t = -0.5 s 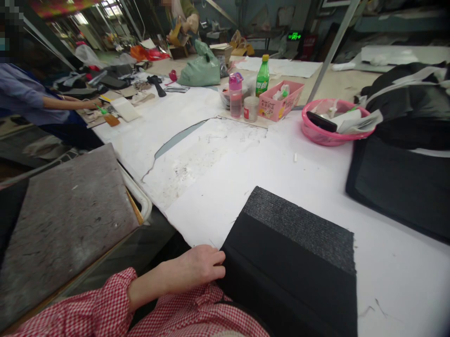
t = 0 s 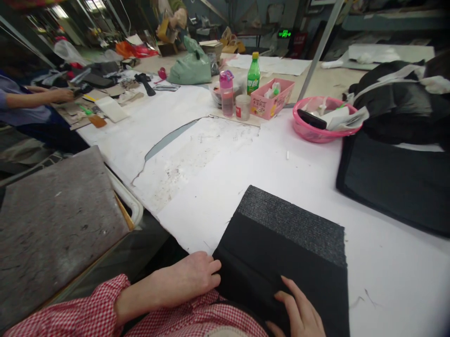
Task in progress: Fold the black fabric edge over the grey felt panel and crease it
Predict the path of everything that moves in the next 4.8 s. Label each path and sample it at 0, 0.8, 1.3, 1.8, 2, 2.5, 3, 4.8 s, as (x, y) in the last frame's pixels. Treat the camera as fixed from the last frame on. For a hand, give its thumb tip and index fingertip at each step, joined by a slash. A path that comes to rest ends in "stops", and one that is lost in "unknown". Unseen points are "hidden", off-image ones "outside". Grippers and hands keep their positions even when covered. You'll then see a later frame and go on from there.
black fabric sheet: (278, 273) (273, 266) (271, 270) (271, 271) (272, 271) (271, 270) (272, 271) (280, 275)
left hand: (211, 281)/(210, 286) (238, 279)/(249, 254) (251, 234)/(252, 227) (252, 234)/(252, 226) (252, 234)/(252, 226) (250, 234)/(252, 223) (266, 238)/(265, 229) (256, 228)/(253, 226)
right hand: (275, 310)/(277, 296) (273, 236)/(275, 232) (273, 235)/(277, 234) (273, 236)/(277, 233) (273, 236)/(277, 234) (275, 239)/(275, 242) (275, 237)/(279, 243) (332, 255)/(335, 252)

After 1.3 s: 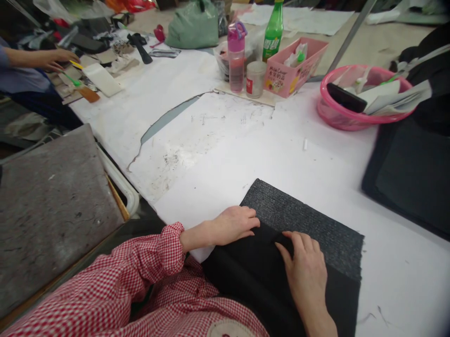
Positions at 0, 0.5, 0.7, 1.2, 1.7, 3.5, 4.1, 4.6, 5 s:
black fabric sheet: (274, 279) (274, 280) (274, 281) (274, 280) (275, 281) (283, 286) (278, 270) (278, 265) (278, 264)
left hand: (254, 235)/(256, 227) (255, 235)/(256, 227) (255, 235)/(256, 227) (253, 235)/(256, 224) (270, 241)/(270, 232) (261, 229)/(257, 226) (255, 219)/(255, 219) (248, 218)/(252, 218) (247, 217)/(252, 216)
right hand: (279, 241)/(283, 238) (280, 242)/(284, 237) (280, 242)/(284, 238) (281, 245)/(281, 249) (281, 244)/(285, 250) (352, 276)/(354, 269) (275, 232)/(268, 222) (276, 232)/(265, 223) (275, 232)/(262, 221)

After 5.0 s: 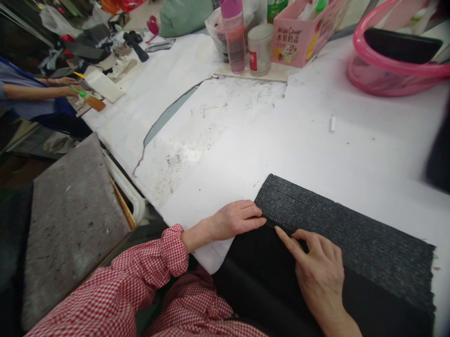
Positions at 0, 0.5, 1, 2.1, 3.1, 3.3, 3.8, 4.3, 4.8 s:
black fabric sheet: (306, 288) (305, 286) (305, 286) (310, 295) (319, 307) (322, 306) (322, 309) (322, 314) (323, 318)
left hand: (260, 223)/(266, 222) (259, 223)/(265, 223) (259, 223)/(265, 222) (259, 230)/(273, 226) (263, 234)/(279, 230) (263, 235)/(281, 230) (270, 237)/(287, 233) (275, 242)/(297, 239) (289, 248)/(310, 247)
right hand: (298, 242)/(280, 228) (298, 242)/(279, 227) (297, 242)/(278, 226) (297, 243)/(278, 227) (310, 251)/(295, 238) (314, 253)/(297, 238) (318, 258)/(302, 240) (336, 268)/(315, 248) (349, 275)/(328, 256)

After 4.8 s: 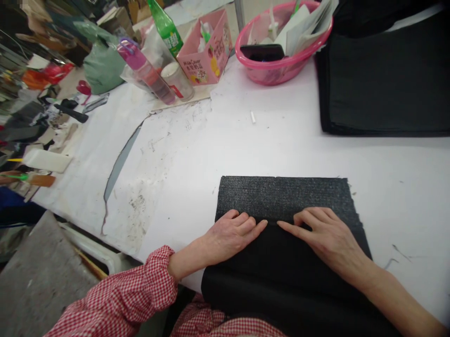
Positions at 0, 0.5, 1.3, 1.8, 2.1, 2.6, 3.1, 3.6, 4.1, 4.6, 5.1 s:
black fabric sheet: (288, 277) (293, 278) (297, 281) (301, 282) (302, 282) (302, 281) (299, 280) (299, 281) (299, 281) (298, 282) (295, 283)
left hand: (251, 232)/(266, 222) (258, 233)/(273, 224) (273, 235)/(288, 226) (287, 237)/(302, 227) (294, 238)/(309, 229) (306, 240)/(321, 231) (313, 241)/(329, 231) (327, 244)/(343, 235) (337, 247)/(349, 236) (341, 247)/(356, 236) (339, 245)/(355, 235)
right hand: (299, 230)/(280, 223) (306, 232)/(287, 224) (331, 235)/(308, 227) (343, 236)/(319, 228) (349, 237)/(325, 229) (364, 240)/(338, 231) (368, 241)/(344, 232) (380, 241)/(355, 233) (382, 244)/(362, 234) (385, 247)/(361, 235) (387, 247)/(373, 234)

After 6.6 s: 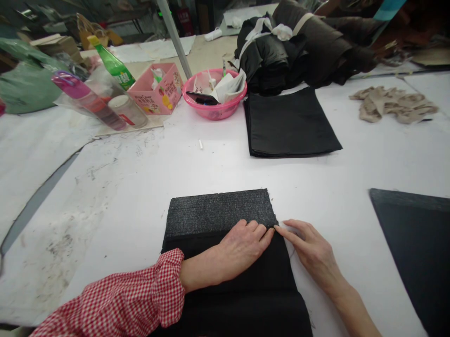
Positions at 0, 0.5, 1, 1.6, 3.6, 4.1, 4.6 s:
black fabric sheet: (227, 286) (227, 286) (229, 289) (228, 289) (223, 295) (221, 291) (211, 279)
left hand: (264, 241)/(273, 230) (262, 241)/(271, 230) (242, 241)/(255, 232) (157, 259)/(170, 246) outside outside outside/(179, 293)

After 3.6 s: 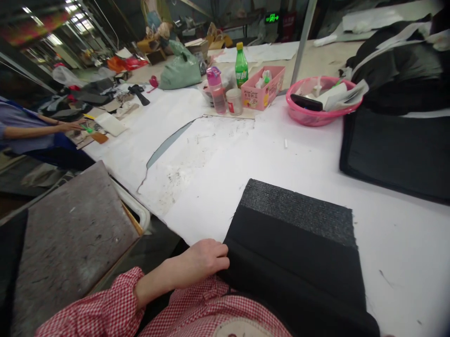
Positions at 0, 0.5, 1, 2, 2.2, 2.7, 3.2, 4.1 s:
black fabric sheet: (292, 276) (292, 272) (287, 257) (276, 253) (276, 254) (276, 255) (281, 257) (273, 245)
left hand: (223, 264)/(221, 270) (220, 278)/(219, 282) (236, 284)/(252, 252) (255, 223)/(254, 203) (261, 227)/(262, 213) (255, 221)/(249, 213) (256, 221)/(250, 213) (250, 208)/(248, 207)

